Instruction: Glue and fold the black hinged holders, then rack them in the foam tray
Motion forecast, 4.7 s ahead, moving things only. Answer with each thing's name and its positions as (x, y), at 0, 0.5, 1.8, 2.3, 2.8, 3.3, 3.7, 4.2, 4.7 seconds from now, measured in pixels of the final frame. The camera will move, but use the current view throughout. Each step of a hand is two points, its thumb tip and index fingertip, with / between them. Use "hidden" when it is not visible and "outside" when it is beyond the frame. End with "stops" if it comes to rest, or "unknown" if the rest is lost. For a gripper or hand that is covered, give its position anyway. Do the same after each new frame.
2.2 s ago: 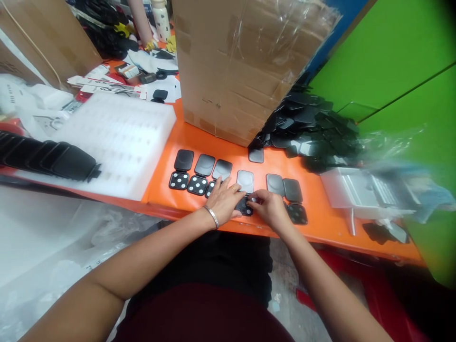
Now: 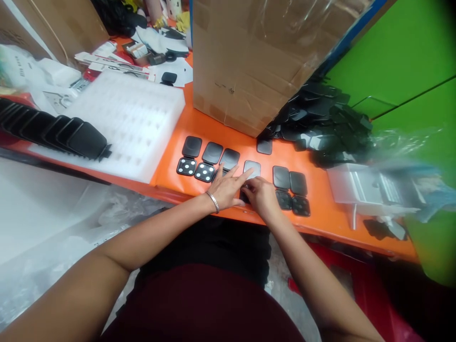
short stack of silver magnets: hidden hidden (245, 197) (248, 203) (251, 210) (254, 199) (257, 193) (252, 202) (256, 193)
left hand: (246, 203)/(254, 170) (246, 201)/(251, 168) (247, 188)/(255, 179) (244, 185)/(254, 177) (244, 192)/(255, 177) stops
right hand: (247, 188)/(243, 187) (247, 189)/(243, 188) (245, 199)/(243, 197) (246, 199)/(243, 199) (247, 212)/(247, 208) (256, 193)/(252, 194) (257, 192)/(255, 190) (250, 204)/(249, 203) (256, 192)/(254, 192)

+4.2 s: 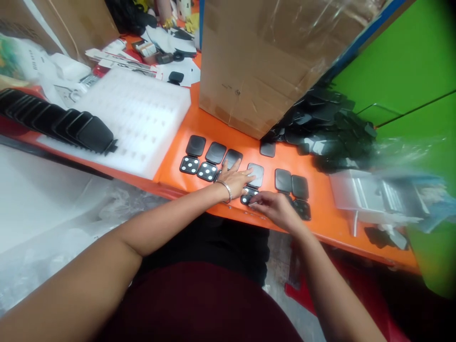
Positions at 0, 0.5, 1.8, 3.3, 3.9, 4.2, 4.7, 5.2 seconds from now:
black hinged holder: (252, 186) (253, 186) (253, 186) (254, 186) (248, 177) (241, 169) stops
black hinged holder: (284, 191) (284, 191) (284, 191) (284, 191) (284, 191) (284, 191) (280, 185) (267, 185)
short stack of silver magnets: (254, 202) (258, 193) (236, 220) (249, 235) (284, 214) (305, 217) (305, 211) (272, 203)
left hand: (248, 191)/(257, 178) (247, 191)/(258, 179) (246, 190)/(257, 179) (246, 191)/(256, 178) (252, 198)/(257, 189) (250, 192)/(256, 182) (279, 207)/(281, 185) (261, 205)/(268, 188)
right hand: (251, 204)/(251, 203) (258, 193)/(256, 193) (237, 218)/(235, 219) (246, 237)/(245, 235) (281, 213)/(281, 209) (301, 216)/(303, 211) (305, 213)/(306, 206) (272, 203)/(270, 204)

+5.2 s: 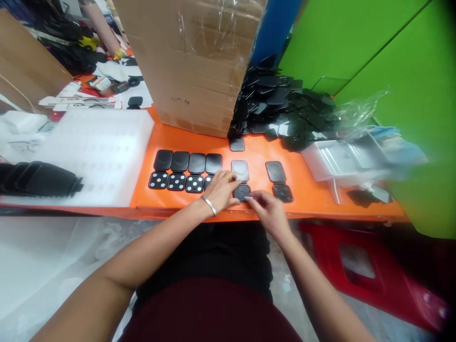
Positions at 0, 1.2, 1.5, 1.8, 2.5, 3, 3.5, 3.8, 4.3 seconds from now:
short stack of silver magnets: (249, 198) (241, 221) (248, 198) (248, 198) (249, 194) (249, 190) stops
left hand: (241, 202)/(243, 184) (238, 190)/(241, 185) (239, 192)/(241, 184) (240, 203)/(241, 183) stops
right hand: (248, 197)/(248, 198) (238, 216)/(239, 217) (248, 198)/(246, 197) (247, 198)/(246, 198) (247, 211)/(247, 213) (249, 188)/(247, 188) (247, 191)/(250, 190) (247, 189)/(248, 192) (249, 193)/(250, 195)

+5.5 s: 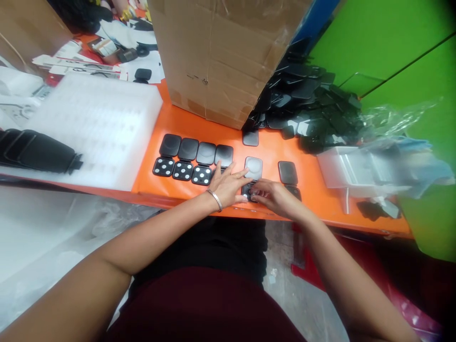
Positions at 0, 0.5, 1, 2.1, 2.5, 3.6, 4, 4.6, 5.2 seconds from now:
short stack of silver magnets: (254, 195) (254, 187) hidden hidden (258, 198) (279, 224) (260, 200) (258, 228) (258, 200)
left hand: (249, 201)/(253, 180) (248, 200)/(252, 177) (247, 198)/(252, 170) (246, 199)/(250, 183) (248, 199)/(251, 185) (246, 198)/(254, 191) stops
right hand: (253, 197)/(253, 198) (253, 187)/(252, 187) (248, 185)/(248, 188) (256, 192)/(255, 194) (258, 198)/(258, 201) (276, 223)/(275, 221) (259, 199)/(258, 201) (260, 226)/(261, 225) (259, 200)/(258, 202)

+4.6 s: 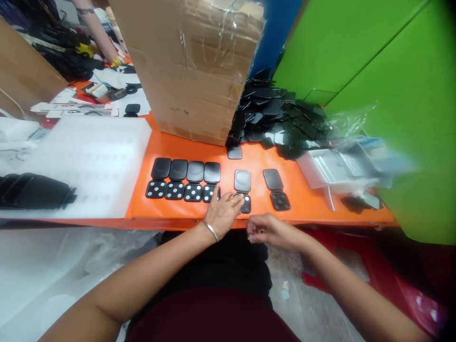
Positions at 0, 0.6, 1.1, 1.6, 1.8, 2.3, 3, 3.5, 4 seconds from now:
black hinged holder: (243, 192) (242, 191) (242, 191) (242, 191) (241, 190) (242, 190) (242, 189) (242, 186) (242, 182)
short stack of silver magnets: (250, 237) (248, 209) hidden hidden hidden hidden (281, 225) (319, 209) (305, 199)
left hand: (240, 207)/(246, 200) (242, 209)/(247, 200) (241, 210)/(245, 206) (238, 210)/(245, 208) (238, 209)/(246, 207) (236, 211)/(246, 207) (237, 208)/(247, 204) (240, 207)/(247, 201) (287, 213)/(285, 188)
right hand: (252, 234)/(253, 233) (249, 208)/(249, 211) (249, 208)/(246, 211) (248, 209)/(247, 210) (247, 208)/(248, 212) (252, 210)/(252, 213) (283, 228)/(277, 222) (319, 210)/(317, 207) (307, 202)/(305, 196)

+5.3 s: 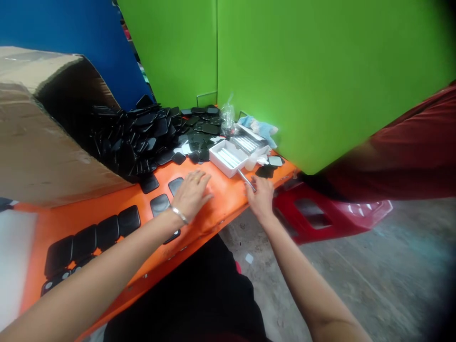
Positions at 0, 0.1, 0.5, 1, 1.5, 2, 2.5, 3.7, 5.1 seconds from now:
black hinged holder: (180, 193) (180, 193) (180, 193) (180, 193) (180, 193) (180, 193) (180, 193) (186, 204) (184, 206)
long stack of silver magnets: (246, 181) (244, 176) (247, 192) (252, 222) (233, 234) (179, 280) (164, 291) (191, 206) (182, 204)
left hand: (211, 194)/(211, 177) (227, 181)/(230, 169) (240, 164)/(238, 169) (240, 163)/(239, 169) (226, 207)/(236, 204) (168, 263)/(177, 251) (153, 264)/(158, 275) (184, 202)/(190, 201) (181, 210)/(189, 202)
right hand: (248, 183)/(250, 179) (242, 179)/(244, 176) (238, 170)/(238, 171) (239, 205)/(236, 216) (226, 212)/(223, 213) (163, 257)/(181, 254) (154, 274)/(159, 269) (179, 212)/(188, 208) (183, 214)/(182, 212)

